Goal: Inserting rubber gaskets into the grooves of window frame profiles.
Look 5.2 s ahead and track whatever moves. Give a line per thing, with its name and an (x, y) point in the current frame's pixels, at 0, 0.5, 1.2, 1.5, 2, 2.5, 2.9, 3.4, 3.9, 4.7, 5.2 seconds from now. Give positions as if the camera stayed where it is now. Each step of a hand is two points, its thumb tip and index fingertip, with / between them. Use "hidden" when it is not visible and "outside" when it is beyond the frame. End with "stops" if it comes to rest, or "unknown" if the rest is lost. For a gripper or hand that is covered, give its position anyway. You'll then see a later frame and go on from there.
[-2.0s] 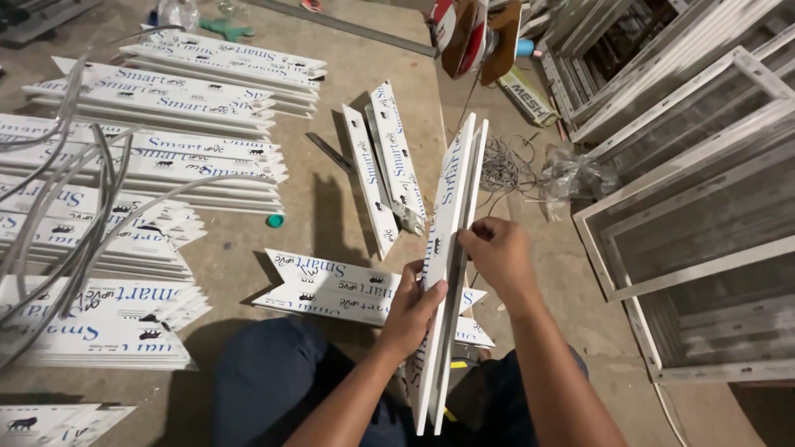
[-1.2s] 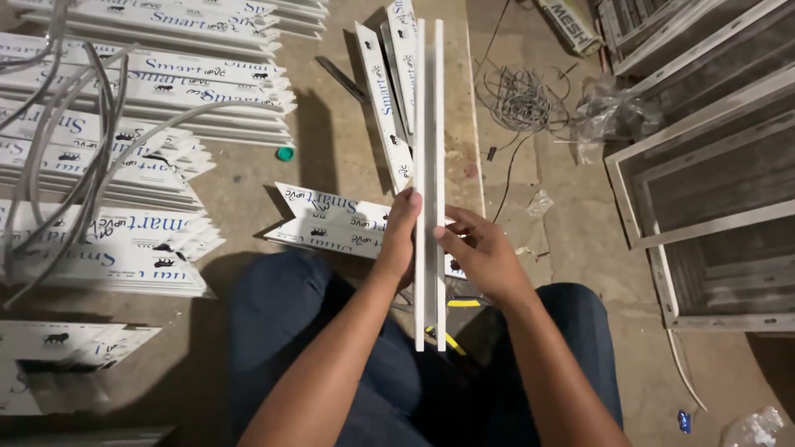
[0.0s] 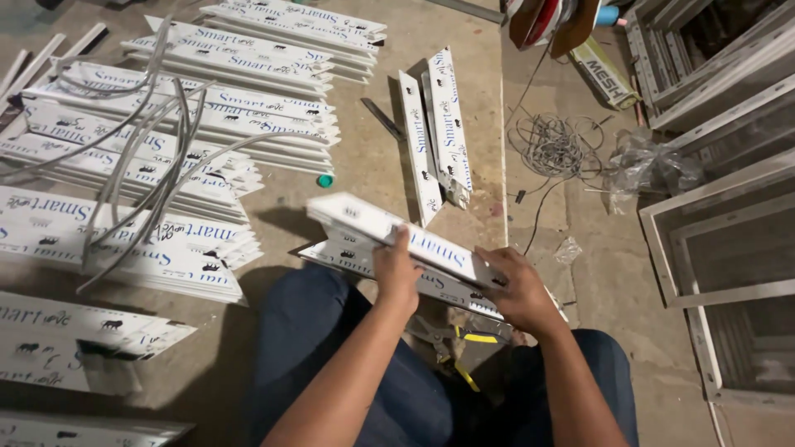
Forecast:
white mitred uPVC profile: (429, 252) (402, 275) (410, 278) (407, 278) (408, 281) (412, 281) (401, 278) stops
grey rubber gasket strip: (178, 189) (178, 189) (178, 189) (178, 189) (178, 189) (178, 189) (178, 189) (178, 189) (139, 107) (521, 246) (581, 213)
bunch of grey rubber gasket strips: (149, 174) (149, 174) (149, 174) (149, 174) (149, 174) (149, 174) (149, 174) (134, 180) (114, 182) (140, 167) (140, 167)
left hand: (405, 232)/(401, 239) (357, 245)/(321, 223) (311, 246)/(310, 247) (311, 241)/(309, 243) (303, 241)/(302, 243) (301, 242)/(302, 244) (234, 241)/(229, 230) (131, 262)/(103, 247) (92, 242)/(84, 240) (485, 240)/(484, 236) (500, 204)/(485, 213)
right hand: (481, 291)/(475, 249) (486, 328)/(500, 282) (512, 328)/(521, 312) (516, 331)/(520, 312) (518, 330)/(523, 316) (518, 331)/(523, 315) (520, 318)/(529, 297) (325, 181)/(328, 159) (322, 146)/(324, 144) (507, 257)/(508, 257) (531, 262)/(531, 258)

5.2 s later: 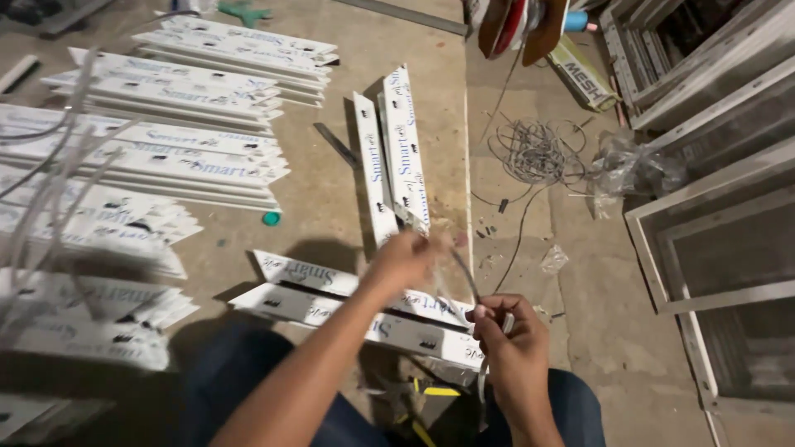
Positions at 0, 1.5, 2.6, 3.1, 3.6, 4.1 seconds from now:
white mitred uPVC profile: (405, 144) (290, 246) (274, 222) (283, 206) (285, 194) (315, 181)
grey rubber gasket strip: (479, 317) (396, 385) (394, 404) (388, 408) (375, 386) (374, 369)
left hand: (444, 242)/(430, 251) (295, 266)/(322, 256) (303, 272)/(321, 249) (277, 274)/(329, 257) (278, 274)/(333, 260) (335, 293)/(338, 265)
right hand: (477, 312)/(478, 306) (372, 397)/(372, 388) (382, 389)/(375, 381) (383, 436)/(363, 376) (312, 355)/(303, 317) (324, 336)/(314, 286)

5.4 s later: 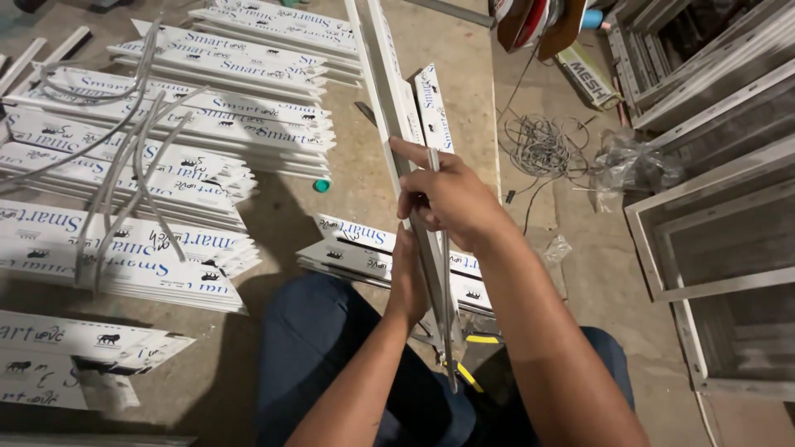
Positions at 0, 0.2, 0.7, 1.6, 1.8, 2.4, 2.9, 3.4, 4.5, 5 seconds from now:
white mitred uPVC profile: (400, 155) (402, 149) (374, 152) (342, 177) (341, 180) (348, 177) (344, 178) (342, 190) stops
grey rubber gasket strip: (445, 292) (444, 288) (470, 331) (472, 339) (472, 340) (472, 329) (469, 342) (516, 427) (491, 342) (484, 344)
left hand: (402, 232)/(427, 205) (405, 231)/(427, 208) (406, 219)/(397, 210) (383, 223)/(377, 222) (381, 224)/(376, 223) (392, 225)/(382, 220) (387, 223)/(376, 220) (380, 224)/(373, 224) stops
right hand: (409, 183)/(393, 145) (411, 180)/(396, 149) (509, 289)/(498, 282) (458, 319)/(464, 314) (457, 319)/(462, 313) (455, 311)/(481, 309) (466, 328)/(471, 323) (454, 370)/(461, 382) (470, 320)/(475, 316) (461, 320)/(470, 316)

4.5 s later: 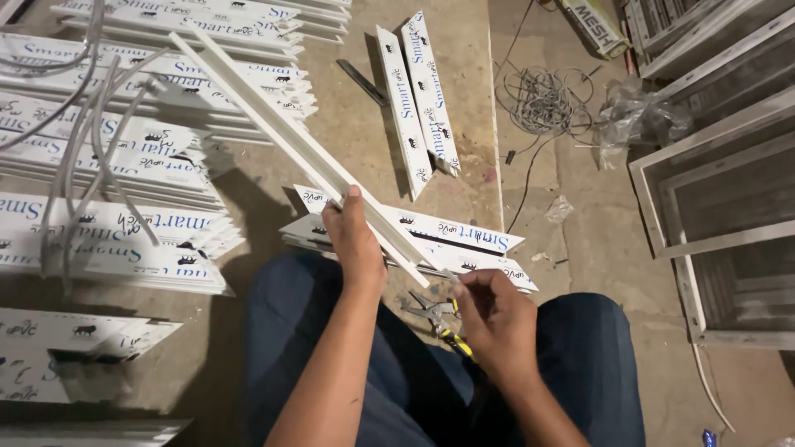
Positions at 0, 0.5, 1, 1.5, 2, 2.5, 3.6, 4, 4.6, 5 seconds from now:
white mitred uPVC profile: (308, 159) (312, 156) (318, 151) (319, 151) (334, 146) (376, 144) (463, 175) (491, 178) stops
grey rubber gasket strip: (478, 310) (471, 313) (465, 303) (463, 309) (466, 332) (472, 313) (468, 273) (482, 237) (490, 218) (492, 211)
left hand: (350, 192)/(350, 192) (355, 194)/(355, 196) (370, 196)/(362, 192) (369, 196)/(361, 193) (382, 196)/(365, 191) (414, 197)/(396, 193) (462, 225)/(454, 208) (478, 241)/(472, 218) (480, 244)/(475, 221) (481, 247)/(475, 221)
right hand: (456, 289)/(462, 284) (447, 289)/(457, 285) (443, 283)/(469, 273) (446, 291)/(457, 281) (454, 289)/(460, 275) (443, 249)/(456, 254) (470, 191)/(484, 170) (518, 111)/(526, 135) (517, 118)/(530, 133) (525, 96)/(538, 131)

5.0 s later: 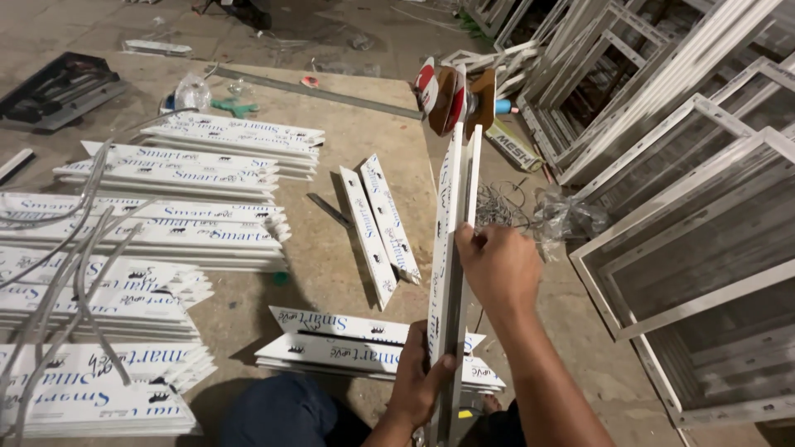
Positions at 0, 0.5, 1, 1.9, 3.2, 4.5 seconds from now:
white mitred uPVC profile: (452, 286) (435, 283) (442, 290) (493, 204) (389, 320) (392, 337)
grey rubber gasket strip: (455, 323) (444, 350) (440, 320) (496, 228) hidden hidden
left hand: (453, 356)/(444, 330) (435, 339)/(439, 330) (429, 335)/(434, 326) (433, 337)/(444, 364) (342, 341)/(335, 350) (280, 312)/(259, 296)
right hand: (462, 226)/(479, 249) (440, 282)/(454, 280) (466, 299)/(464, 261) (503, 270)/(499, 244) (399, 354)/(390, 301) (518, 334)/(507, 328)

